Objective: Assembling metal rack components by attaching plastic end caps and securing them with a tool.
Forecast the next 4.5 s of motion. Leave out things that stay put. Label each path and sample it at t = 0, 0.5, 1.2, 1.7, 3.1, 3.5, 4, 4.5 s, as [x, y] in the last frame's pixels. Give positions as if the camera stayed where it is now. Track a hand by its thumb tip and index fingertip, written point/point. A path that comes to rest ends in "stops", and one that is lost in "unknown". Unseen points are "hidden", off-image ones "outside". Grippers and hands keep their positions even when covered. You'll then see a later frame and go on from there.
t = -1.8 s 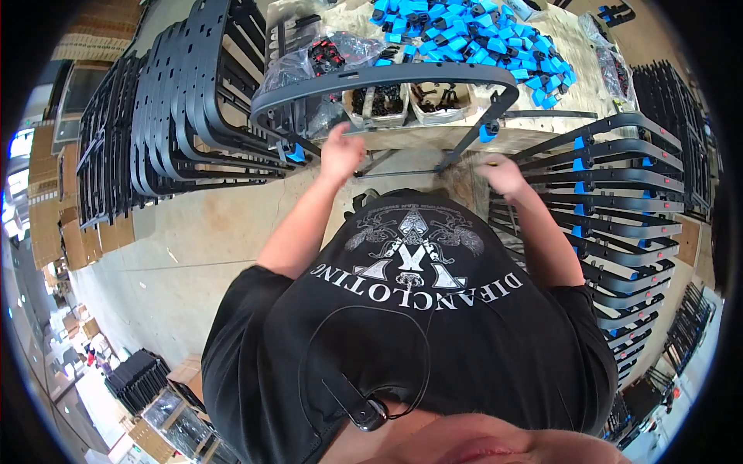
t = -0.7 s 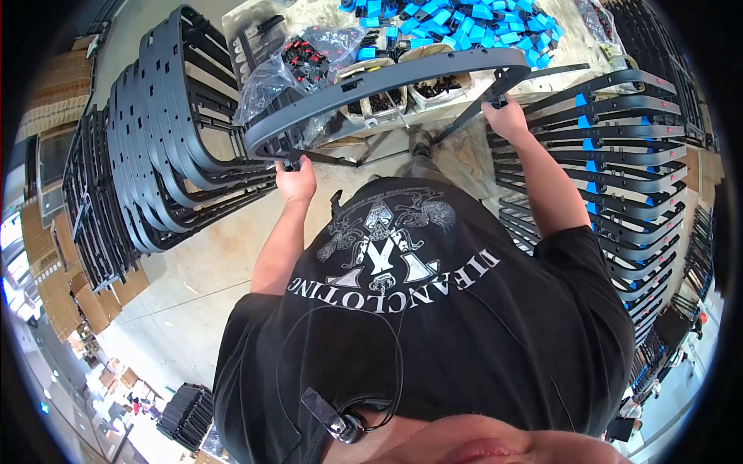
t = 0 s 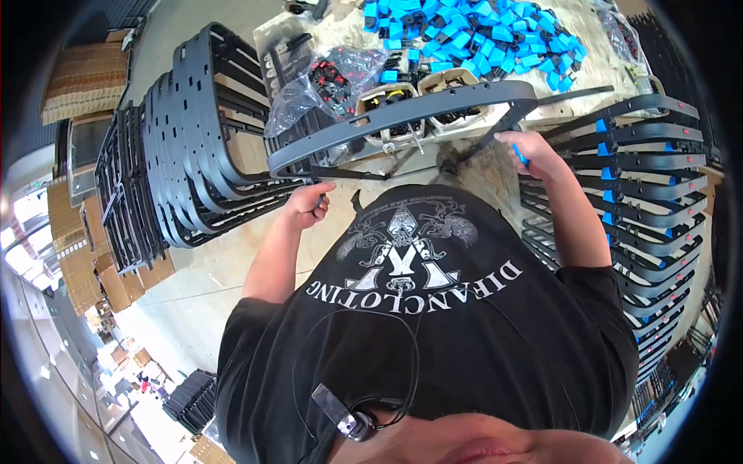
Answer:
black metal rack frame: [401, 113] [404, 122] [400, 109] [380, 101] [362, 114] [363, 113] [360, 110] [352, 127]
blue and black end cap: [318, 202] [317, 191] [313, 191] [319, 186] [319, 188] [326, 187] [322, 178] hidden
blue and black end cap: [518, 152] [516, 139] [509, 131] [506, 131] hidden [457, 155] [447, 155] [448, 173]
left hand: [331, 186]/[326, 191] [331, 184]/[310, 182] [327, 187]/[319, 188] [333, 183]/[314, 175] [332, 181]/[319, 178] [344, 187]/[322, 165] [336, 169]/[325, 161] [302, 169]/[276, 153]
right hand: [499, 137]/[509, 147] [500, 142]/[512, 134] [494, 134]/[501, 118] [447, 66]/[459, 44] [319, 151]/[334, 115] [332, 152]/[347, 124] [326, 152]/[346, 119] [371, 27]/[366, 29]

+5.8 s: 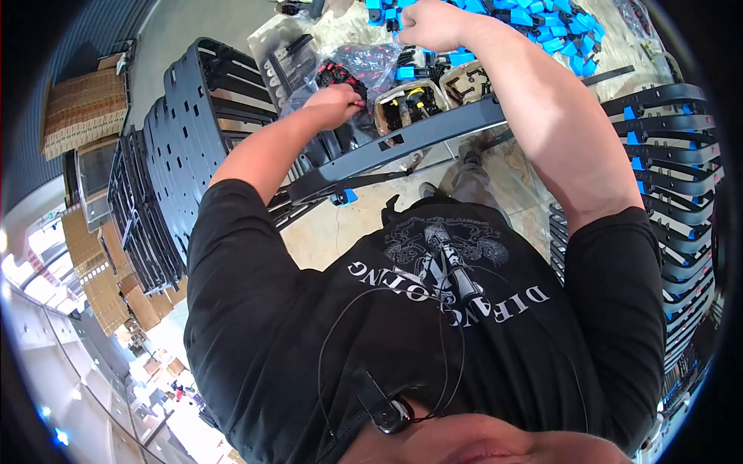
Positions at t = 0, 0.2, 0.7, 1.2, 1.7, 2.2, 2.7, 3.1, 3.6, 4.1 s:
black metal rack frame: [418, 136] [418, 136] [418, 136] [418, 136] [418, 136] [418, 136] [424, 122] [426, 113] [463, 235] [533, 283]
red and black plastic clip: [354, 102] [354, 77] [370, 105] [371, 106] [353, 100] [369, 101] [382, 98] [397, 85] [430, 170] [469, 190]
blue and black end cap: [345, 197] [345, 197] [345, 197] [345, 197] [345, 197] [345, 197] [347, 200] [348, 201] [394, 243] [440, 285]
left hand: [353, 110]/[357, 103] [357, 89]/[361, 77] [389, 149]/[385, 131] [392, 150]/[390, 136] [378, 150]/[375, 135] [389, 148]/[385, 124] [400, 158]/[390, 115] [345, 170]/[324, 171] [372, 225]/[357, 233] [460, 302]/[461, 300]
right hand: [404, 38]/[419, 37] [406, 39]/[420, 33] [402, 33]/[414, 28] [404, 32]/[414, 24] [405, 35]/[414, 25] [405, 34]/[414, 27] [405, 34]/[415, 26] [411, 36]/[422, 27] [519, 309]/[526, 304] [599, 344]/[592, 337]

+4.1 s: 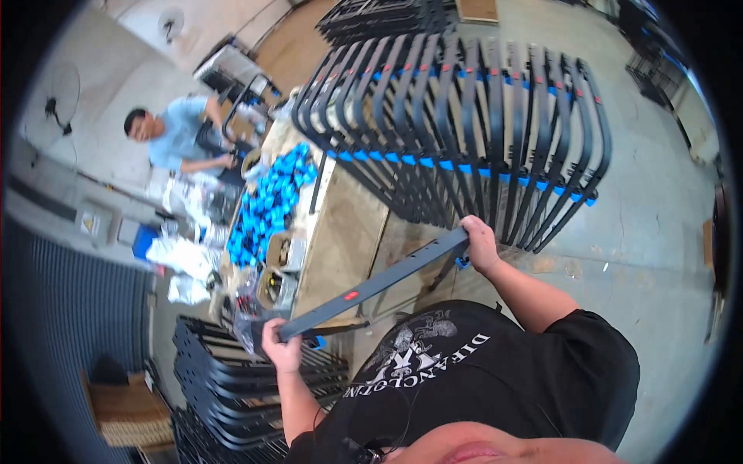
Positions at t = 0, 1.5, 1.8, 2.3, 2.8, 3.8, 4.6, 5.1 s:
black metal rack frame: [377, 283] [694, 263] [692, 234] [667, 172] [614, 135] [595, 130] stops
red and black plastic clip: [351, 296] [702, 253] [701, 229] [675, 161] [631, 132] [610, 113] [610, 113] hidden
blue and black end cap: [316, 341] [634, 236] [633, 229] [632, 215] [630, 203] [603, 210] [603, 210] hidden
blue and black end cap: [461, 262] [696, 321] [705, 282] [679, 171] [604, 112] [586, 102] [586, 102] hidden
left hand: [294, 327]/[286, 324] [650, 215]/[649, 208] [654, 200]/[649, 196] [640, 201]/[637, 202] [621, 210]/[622, 209] [620, 308]/[611, 311] [551, 350]/[549, 352] [514, 408]/[515, 411]

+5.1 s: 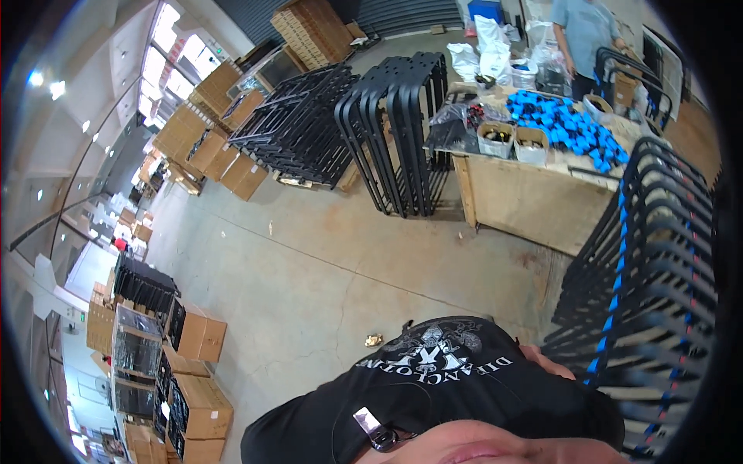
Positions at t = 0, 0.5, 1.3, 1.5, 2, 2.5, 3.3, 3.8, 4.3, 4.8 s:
black metal rack frame: hidden [345, 105] [335, 88] [321, 97] [340, 139] [390, 177] [494, 126] [509, 117] [505, 108] [508, 114]
left hand: [372, 357]/[368, 359] [372, 227]/[372, 231] [331, 116]/[332, 116] [321, 134]/[322, 133] [387, 173]/[388, 173] [330, 178]/[324, 173] [422, 114]/[423, 121] [449, 97]/[449, 104] stops
right hand: [517, 349]/[516, 350] [526, 274]/[528, 279] [518, 238]/[524, 241] [515, 227]/[517, 229] [493, 190]/[497, 193] [442, 159]/[444, 152] [558, 138]/[558, 130] [562, 128]/[565, 123] [549, 152]/[555, 156] [528, 150]/[532, 153]

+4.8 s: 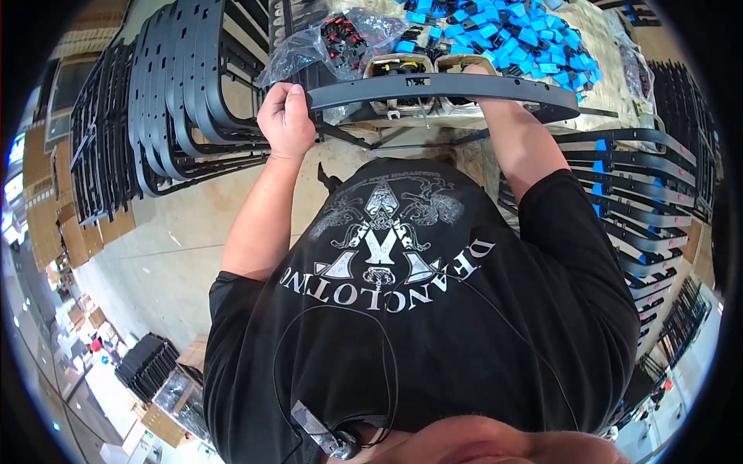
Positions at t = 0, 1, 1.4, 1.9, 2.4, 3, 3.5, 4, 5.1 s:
handful of black bolts: hidden hidden [503, 136] [518, 170] [525, 184] [520, 185] [514, 177] [500, 148] hidden
left hand: [295, 86]/[302, 98] [286, 91]/[298, 97] [386, 129]/[382, 127] [428, 102]/[414, 88] [406, 93]/[406, 81] [402, 87]/[404, 77] [403, 85]/[403, 80] [431, 87]/[425, 84] [414, 133]/[408, 140]
right hand: [450, 71]/[454, 69] [498, 75]/[482, 73] [500, 116]/[495, 124] [517, 153]/[517, 165] [529, 169]/[529, 177] [522, 173]/[521, 177] [515, 165]/[512, 170] [502, 134]/[494, 138] [537, 58]/[536, 74]

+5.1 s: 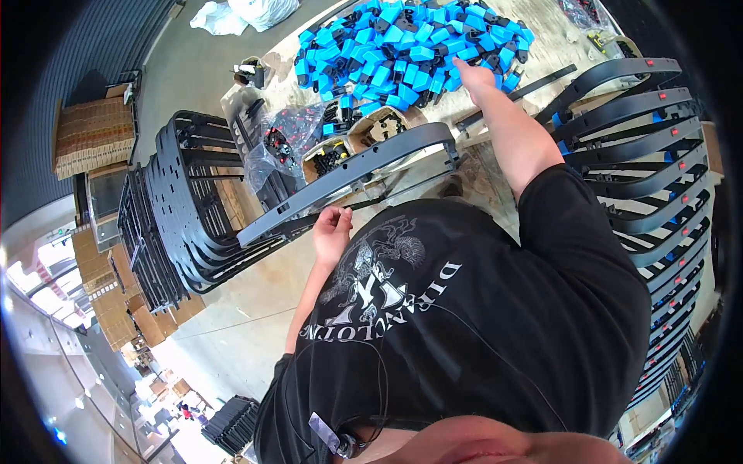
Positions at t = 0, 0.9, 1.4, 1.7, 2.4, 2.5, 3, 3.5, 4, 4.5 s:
blue and black end cap: [464, 64] [429, 211] [429, 211] [432, 195] [461, 180] [461, 183] [465, 190] [462, 174] [459, 166] [453, 155]
handful of black bolts: hidden hidden [453, 228] [464, 218] [479, 164] [479, 163] [486, 158] [480, 159] [474, 158] [476, 163]
left hand: [349, 210]/[348, 216] [439, 198]/[470, 183] [442, 216]/[443, 198] [448, 208]/[443, 198] [467, 172]/[470, 164] [463, 173]/[468, 165] [468, 182]/[473, 178] [467, 165]/[472, 158] [461, 165]/[466, 163] [460, 168]/[462, 168]
right hand: [454, 61]/[469, 75] [442, 210]/[442, 217] [460, 188]/[432, 206] [456, 201]/[447, 206] [471, 146]/[466, 148] [470, 147]/[464, 146] [476, 142]/[471, 142] [468, 146]/[465, 146] [460, 142]/[469, 150] [462, 135]/[461, 153]

